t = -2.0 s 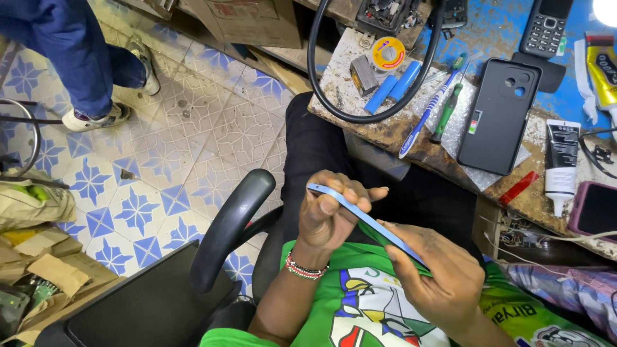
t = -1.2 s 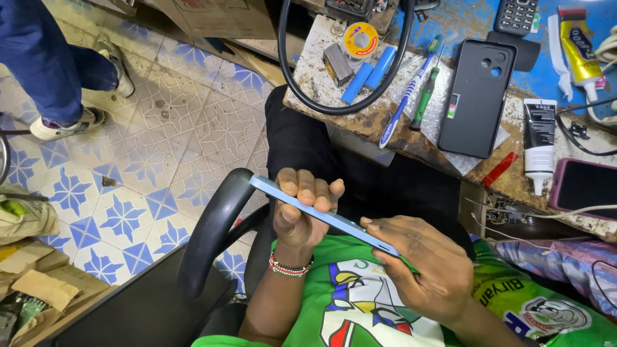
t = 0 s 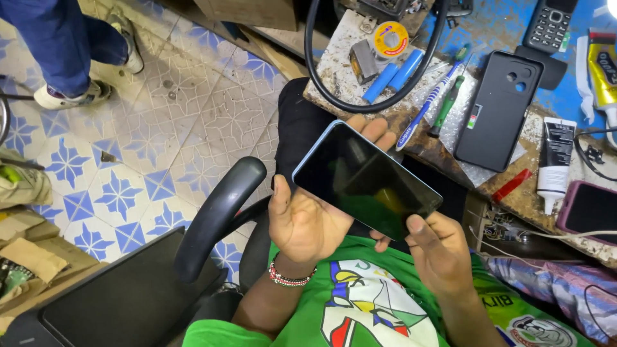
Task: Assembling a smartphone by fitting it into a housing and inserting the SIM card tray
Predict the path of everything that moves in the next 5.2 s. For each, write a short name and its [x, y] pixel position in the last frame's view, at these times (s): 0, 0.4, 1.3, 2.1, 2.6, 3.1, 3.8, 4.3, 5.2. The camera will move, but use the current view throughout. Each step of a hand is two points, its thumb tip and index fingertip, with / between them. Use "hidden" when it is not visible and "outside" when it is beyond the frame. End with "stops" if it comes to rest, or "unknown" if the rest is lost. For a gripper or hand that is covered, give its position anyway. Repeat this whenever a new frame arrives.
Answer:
light blue smartphone: [366, 181] [368, 186] [372, 190] [374, 231] [429, 219] [423, 216] [397, 215] [395, 215] [406, 210]
left hand: [280, 176]/[356, 120] [289, 167]/[355, 131] [288, 164]/[336, 128] [330, 239]/[330, 210] [312, 194]/[386, 217] [420, 222]/[429, 199] [371, 202]/[408, 198] [370, 204]/[404, 194] [385, 205]/[407, 155]
right hand: [415, 220]/[406, 242] [440, 224]/[396, 221] [457, 235]/[411, 244] [431, 255]/[409, 226] [508, 218]/[491, 199] [498, 236]/[438, 207] [404, 272]/[406, 265] [404, 268]/[405, 263] [407, 248]/[385, 249]

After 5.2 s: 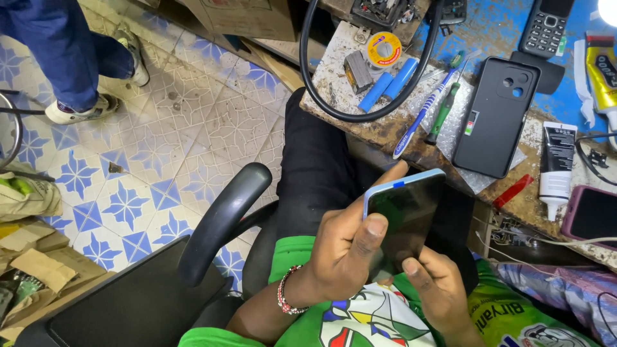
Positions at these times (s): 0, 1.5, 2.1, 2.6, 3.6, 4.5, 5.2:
light blue smartphone: [403, 222] [388, 222] [383, 211] [384, 211] [393, 215] [379, 208] [377, 207]
left hand: [377, 221]/[402, 168] [323, 196]/[378, 173] [317, 185]/[363, 161] [319, 188]/[361, 164] [349, 191]/[368, 170] [334, 194]/[337, 175] [330, 192]/[336, 175]
right hand: [407, 259]/[385, 260] [391, 281]/[381, 274] [399, 272]/[380, 255] [395, 278]/[379, 261] [435, 255]/[418, 222] [410, 294]/[394, 268] [412, 292]/[395, 265]

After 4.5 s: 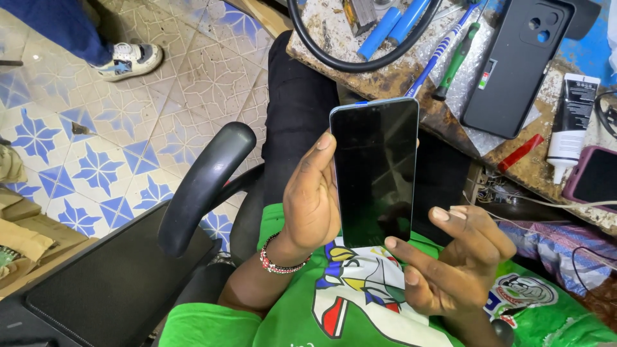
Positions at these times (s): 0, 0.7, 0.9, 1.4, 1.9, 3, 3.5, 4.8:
light blue smartphone: [375, 173] [373, 172] [370, 170] [388, 176] [383, 176] [376, 172] [377, 173] [386, 181]
left hand: [325, 158]/[328, 136] [320, 156]/[327, 136] [321, 143]/[333, 128] [352, 174]/[350, 147] [336, 148]/[365, 122] [328, 143]/[344, 123] [327, 145]/[341, 125] [337, 157]/[362, 132]
right hand: [411, 270]/[393, 240] [413, 268]/[394, 238] [421, 272]/[400, 241] [376, 262]/[375, 213] [394, 254]/[405, 195] [383, 268]/[387, 212] [380, 276]/[381, 221] [403, 249]/[414, 191]

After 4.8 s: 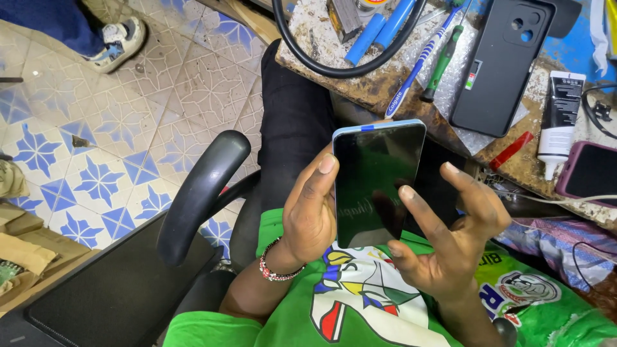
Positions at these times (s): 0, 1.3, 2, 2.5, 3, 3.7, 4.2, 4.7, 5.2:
light blue smartphone: [376, 183] [400, 224] [357, 221] [357, 222] [355, 223] [361, 184] [362, 188] [353, 183] [349, 187]
left hand: [327, 161]/[351, 136] [405, 232]/[433, 197] [348, 205]/[367, 170] [352, 204]/[359, 172] [337, 192]/[348, 171] [270, 163]/[345, 92] [270, 184]/[336, 108] [279, 137]/[335, 93] [317, 131]/[342, 102]
right hand: [393, 250]/[403, 193] [409, 260]/[394, 256] [402, 282]/[386, 239] [401, 284]/[386, 239] [399, 293]/[387, 241] [446, 204]/[376, 240] [421, 190]/[362, 186] [427, 214]/[361, 218] [396, 268]/[355, 242]

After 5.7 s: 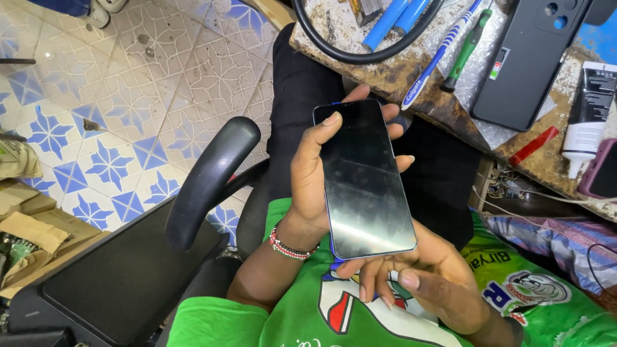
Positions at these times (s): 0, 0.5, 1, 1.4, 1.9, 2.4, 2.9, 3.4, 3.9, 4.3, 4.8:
light blue smartphone: [364, 178] [358, 176] [355, 176] [357, 173] [367, 165] [392, 191] [383, 191] [392, 171] [389, 166] [390, 166] [421, 141]
SIM card tray: [498, 63] [498, 63] [498, 63] [498, 63] [498, 63] [498, 63] [498, 63] [504, 56] [501, 61] [500, 59] [515, 61]
left hand: [338, 117]/[369, 90] [330, 138]/[366, 69] [332, 141]/[366, 72] [323, 141]/[396, 92] [337, 150]/[423, 127] [333, 138]/[444, 159] [330, 143]/[432, 156] [344, 117]/[447, 141] [345, 115]/[444, 137] [349, 115]/[444, 136] [391, 89]/[467, 100]
right hand: [406, 269]/[361, 216] [385, 265]/[355, 227] [385, 262]/[370, 272] [385, 260]/[369, 272] [402, 238]/[381, 249] [522, 100]/[527, 80] [492, 79]/[507, 44] [492, 75]/[514, 41] [497, 83]/[515, 38] [492, 81]/[511, 40] [509, 72]/[524, 50]

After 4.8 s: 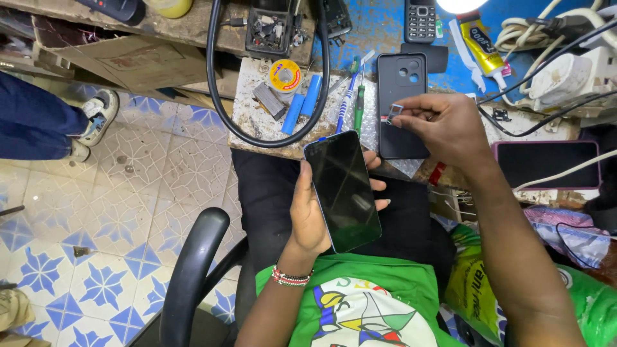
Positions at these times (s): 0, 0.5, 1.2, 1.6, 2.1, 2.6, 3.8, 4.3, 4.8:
light blue smartphone: [343, 192] [351, 183] [324, 197] [328, 230] [316, 226] [325, 233] [339, 243] [331, 248] [304, 234]
SIM card tray: [394, 113] [393, 131] [388, 169] [383, 199] [369, 187] [372, 196] [379, 219] [376, 216] [350, 194]
green SIM card: [385, 124] [385, 124] hidden hidden hidden [384, 187] [378, 200] [371, 200] [344, 188]
left hand: [305, 162]/[367, 151] [322, 156]/[375, 144] [298, 179]/[336, 153] [314, 215]/[359, 195] [306, 218]/[348, 181] [319, 235]/[354, 188] [333, 261]/[371, 224] [331, 258]/[362, 204] [285, 226]/[324, 187]
right hand: [392, 122]/[398, 104] [392, 140]/[394, 111] [388, 127]/[392, 120] [388, 165]/[386, 155] [381, 180]/[386, 173] [389, 192]/[395, 187] [381, 206]/[378, 198] [375, 203]/[369, 194] [410, 123]/[408, 116]

